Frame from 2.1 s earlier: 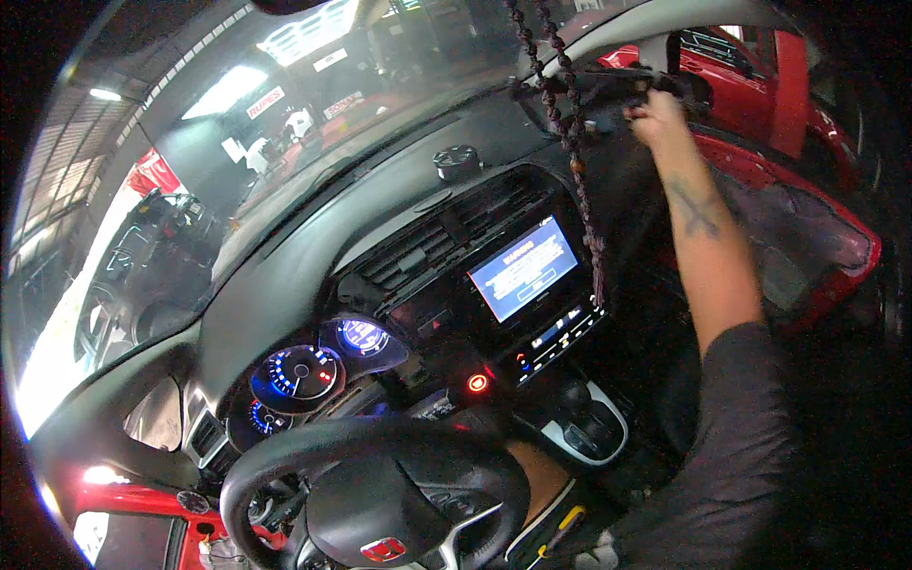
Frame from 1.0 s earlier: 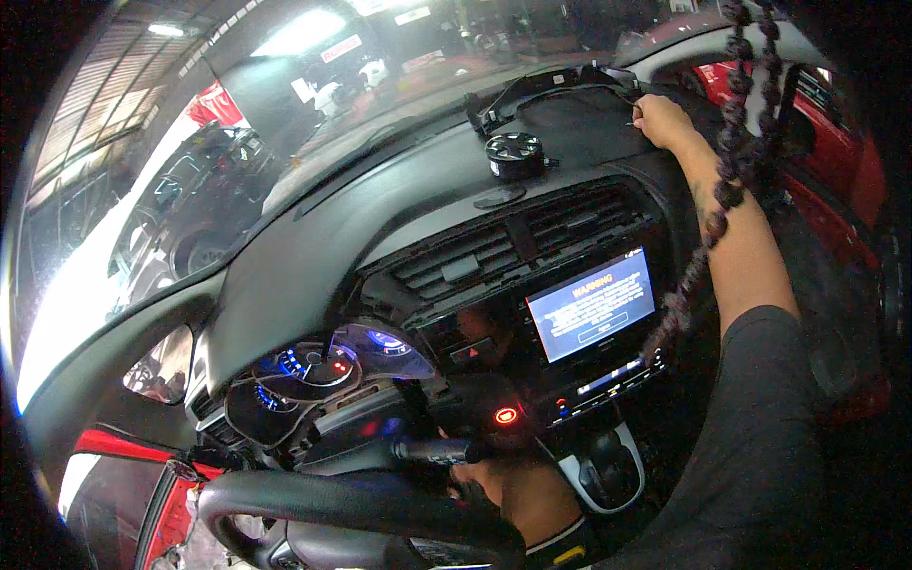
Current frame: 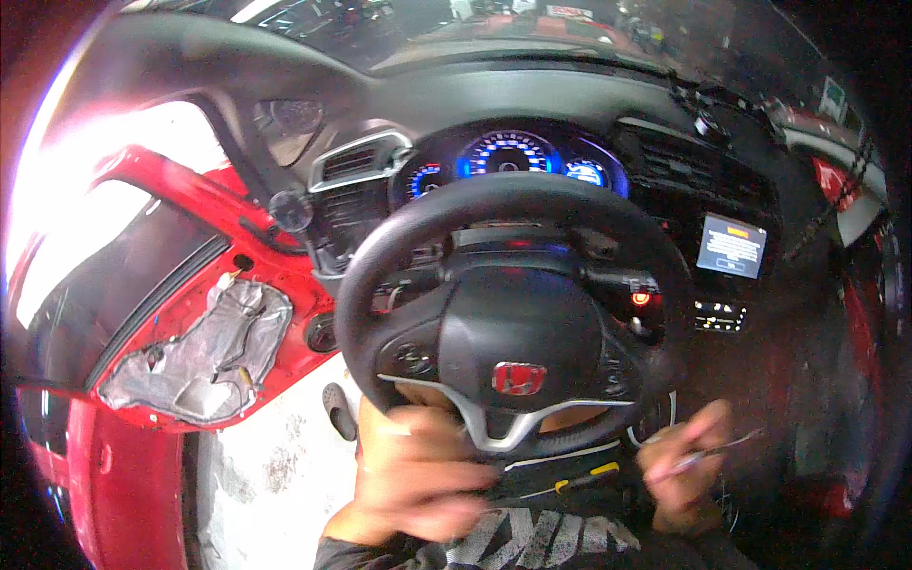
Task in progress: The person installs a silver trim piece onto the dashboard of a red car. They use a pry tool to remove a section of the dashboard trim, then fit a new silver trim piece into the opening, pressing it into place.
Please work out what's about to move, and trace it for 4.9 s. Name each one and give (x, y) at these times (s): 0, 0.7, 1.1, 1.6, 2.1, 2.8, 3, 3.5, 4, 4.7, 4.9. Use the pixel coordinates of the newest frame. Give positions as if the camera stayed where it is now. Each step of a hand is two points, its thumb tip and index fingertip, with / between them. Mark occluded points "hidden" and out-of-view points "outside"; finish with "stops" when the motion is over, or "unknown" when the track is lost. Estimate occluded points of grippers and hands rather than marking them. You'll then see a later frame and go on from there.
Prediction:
dark forked pry tool: (717, 450) (253, 425) (216, 461) (258, 463) (296, 460) (374, 450) (442, 474) (559, 490) (763, 163) (559, 96) (572, 88)
yellow and black screwdriver: (587, 476) (577, 488) (572, 495) (584, 479) (580, 481) (371, 472) (420, 410) hidden hidden hidden hidden
left hand: (455, 488)/(447, 458) (240, 438)/(229, 434) (213, 483)/(208, 478) (252, 475)/(252, 472) (266, 501)/(269, 508) (352, 469)/(353, 448) (399, 401)/(399, 390) (471, 347)/(471, 344) (316, 478)/(309, 475) (300, 430)/(309, 438) (268, 323)/(272, 315)
right hand: (698, 449)/(703, 423) (529, 504)/(510, 483) (563, 502)/(550, 492) (569, 498)/(577, 490) (563, 498)/(569, 492) (364, 463)/(361, 442) (440, 489)/(426, 473) (547, 504)/(538, 487) (712, 160)/(682, 132) (527, 140)/(537, 187) (538, 129)/(537, 164)

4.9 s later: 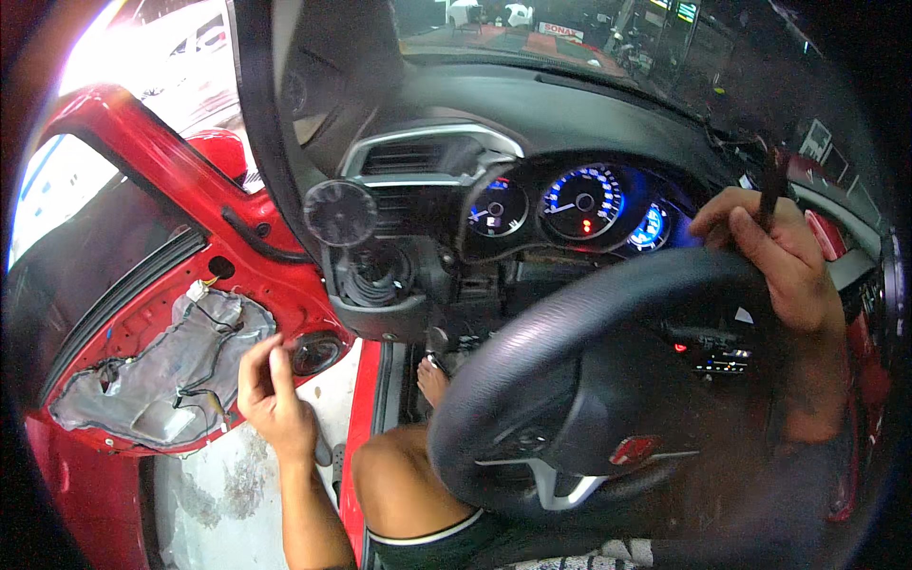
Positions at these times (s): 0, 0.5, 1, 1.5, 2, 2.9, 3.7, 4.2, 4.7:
dark forked pry tool: (771, 185) (614, 116) (503, 124) (476, 161) (464, 157) (455, 153) (509, 94) (487, 110) (485, 85)
left hand: (274, 352)/(278, 340) (371, 323)/(372, 312) (472, 245)/(474, 230) (456, 202)/(436, 194) (428, 162)/(450, 205) (433, 166)/(449, 190) (498, 193)/(474, 174) (505, 201)/(475, 177) (491, 221)/(476, 174)
right hand: (731, 207)/(703, 233) (643, 107)/(650, 102) (548, 91)/(531, 85) (489, 147)/(503, 125) (476, 160)/(493, 122) (475, 159)/(483, 119) (540, 79)/(532, 64) (506, 98)/(519, 83) (520, 68)/(505, 59)

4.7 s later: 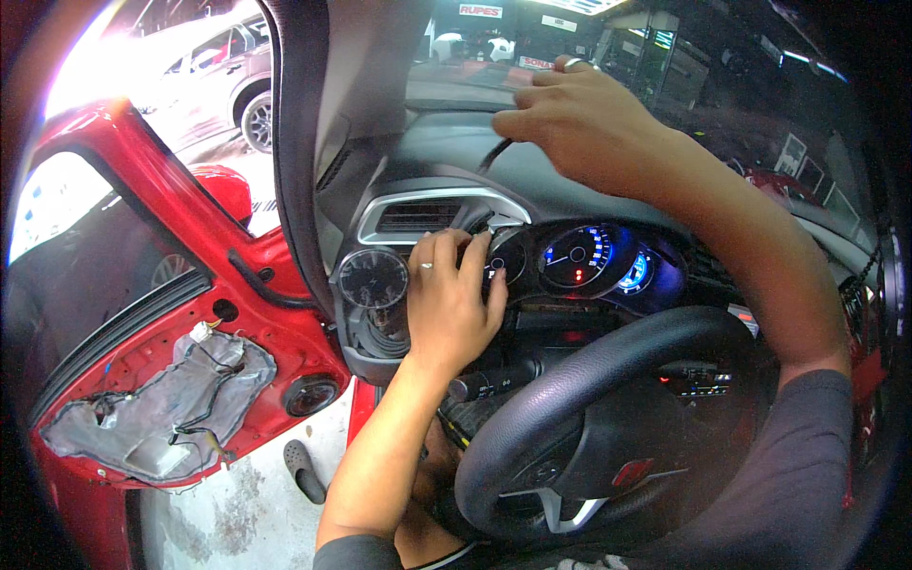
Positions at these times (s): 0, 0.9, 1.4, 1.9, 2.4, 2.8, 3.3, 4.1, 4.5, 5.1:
dark forked pry tool: (497, 151) hidden hidden hidden (429, 188) (464, 178) (488, 213) stops
left hand: (496, 277)/(484, 234) (325, 280)/(354, 263) (361, 304)/(382, 247) (360, 291)/(372, 262) (357, 318)/(369, 307) (366, 344)/(348, 366) (461, 371)/(467, 355) (481, 347)/(481, 316) (486, 328)/(483, 283) (485, 297)/(468, 249)
right hand: (530, 136)/(516, 126) (424, 161)/(423, 156) (407, 194)/(420, 190) (381, 152)/(371, 141) (445, 187)/(445, 175) (492, 167)/(486, 159) (526, 194)/(523, 186) (461, 174)/(484, 163) (470, 176)/(479, 165) (460, 176)/(468, 165)

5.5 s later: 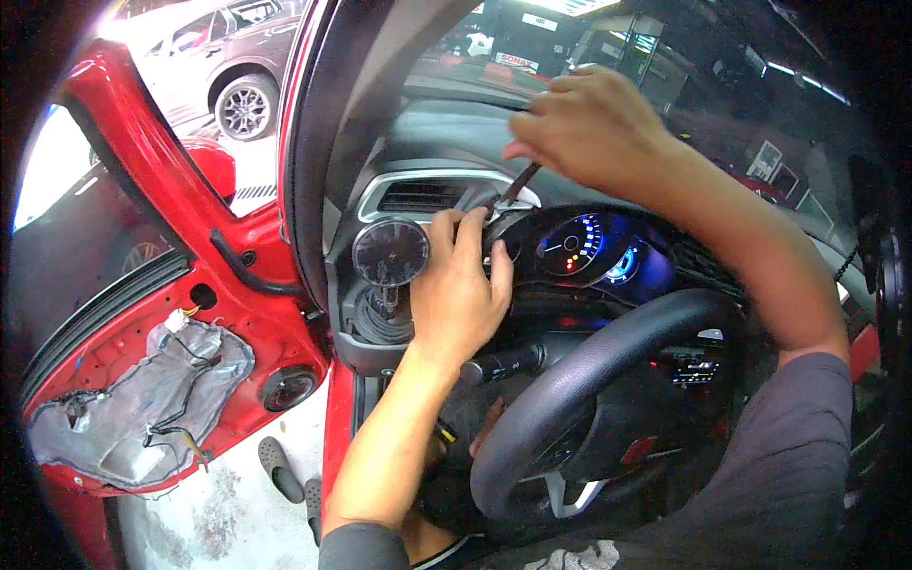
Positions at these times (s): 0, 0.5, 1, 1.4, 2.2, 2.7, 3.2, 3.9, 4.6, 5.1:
dark forked pry tool: (522, 181) (552, 162) (546, 175) (799, 271) hidden hidden hidden hidden hidden (750, 252)
silver air vent trim: (439, 194) (444, 194) (449, 195) (460, 187) (449, 189) (449, 189) (451, 197) (452, 193) (450, 202) (450, 202)
left hand: (496, 245)/(485, 219) (508, 248)/(491, 221) (474, 182)/(479, 165) (471, 184)/(476, 164) (468, 182)/(473, 168) (451, 198)/(443, 168) (441, 241)/(442, 209) (438, 238)/(442, 213) (295, 545)/(281, 538) (413, 261)/(348, 196)
right hand: (513, 150)/(538, 131) (578, 156)/(595, 150) (580, 166)/(585, 158) (787, 291)/(779, 295) (719, 401)/(710, 396) (728, 391)/(717, 396) (716, 393)/(709, 391) (710, 400)/(701, 389) unknown

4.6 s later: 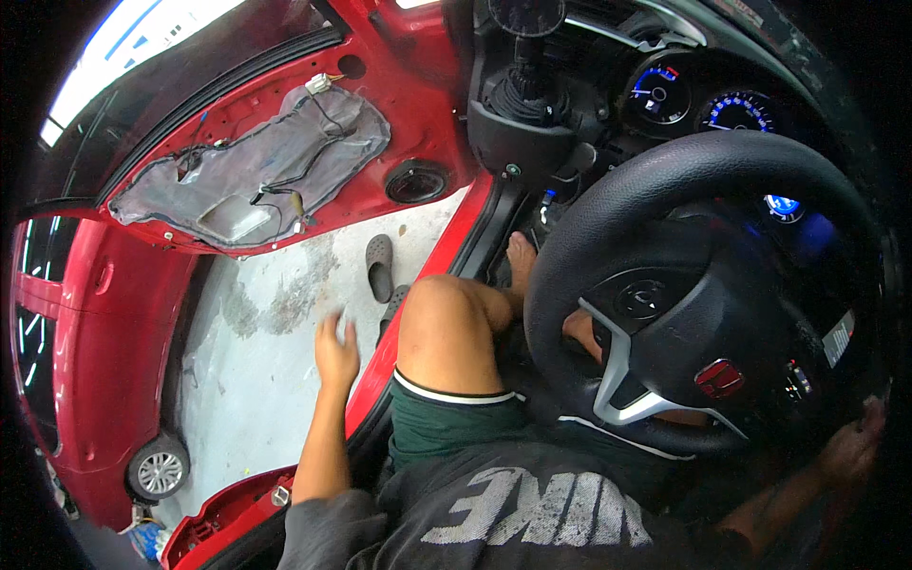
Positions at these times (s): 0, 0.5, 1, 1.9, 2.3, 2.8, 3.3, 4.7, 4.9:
dark forked pry tool: hidden hidden hidden hidden hidden hidden hidden (691, 20) (666, 17)
black phone mount with round head: (527, 40) (522, 27) (515, 25) (537, 197) (641, 17) (594, 155) (491, 155) (504, 160) (504, 160)
left hand: (349, 323)/(340, 313) (563, 50)/outside (546, 36)/(528, 10) (558, 146)/(547, 107) (627, 41)/outside (643, 153)/(579, 68) (537, 141)/(478, 117) (566, 130)/(565, 124) (552, 132)/(557, 129)

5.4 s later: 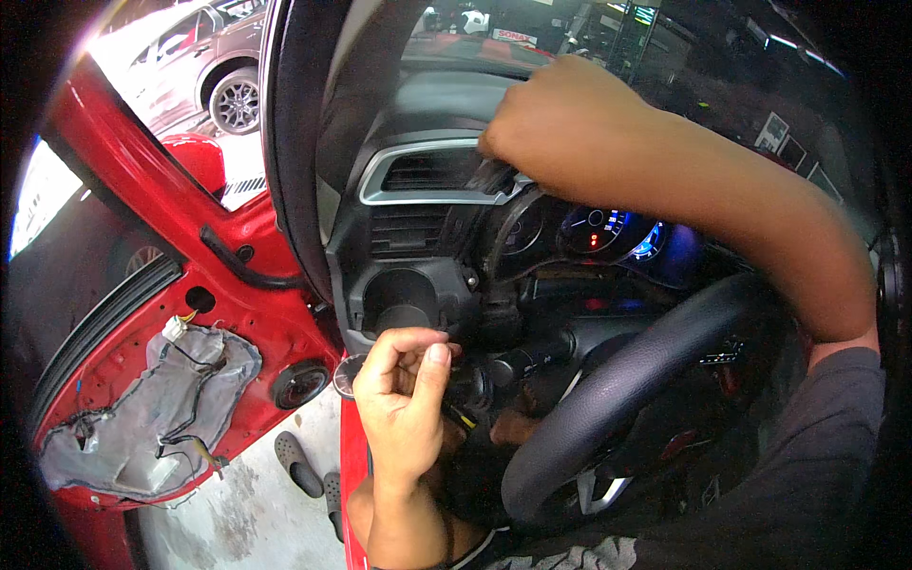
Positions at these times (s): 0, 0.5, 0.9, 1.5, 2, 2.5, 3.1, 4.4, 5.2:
left hand: (442, 346)/(440, 338) (423, 229)/(414, 209) (425, 214)/(425, 203) (431, 218)/(432, 204) (420, 221)/(443, 195) (416, 223)/(439, 191) (418, 225)/(436, 196) (405, 232)/(417, 203) (413, 221)/(420, 197)
right hand: (542, 148)/(519, 142) (513, 167)/(509, 163) (506, 153)/(489, 141) (475, 172)/(505, 139) (476, 173)/(500, 133) (472, 173)/(492, 132) (473, 177)/(490, 135) (471, 171)/(490, 147) (453, 155)/(483, 135)

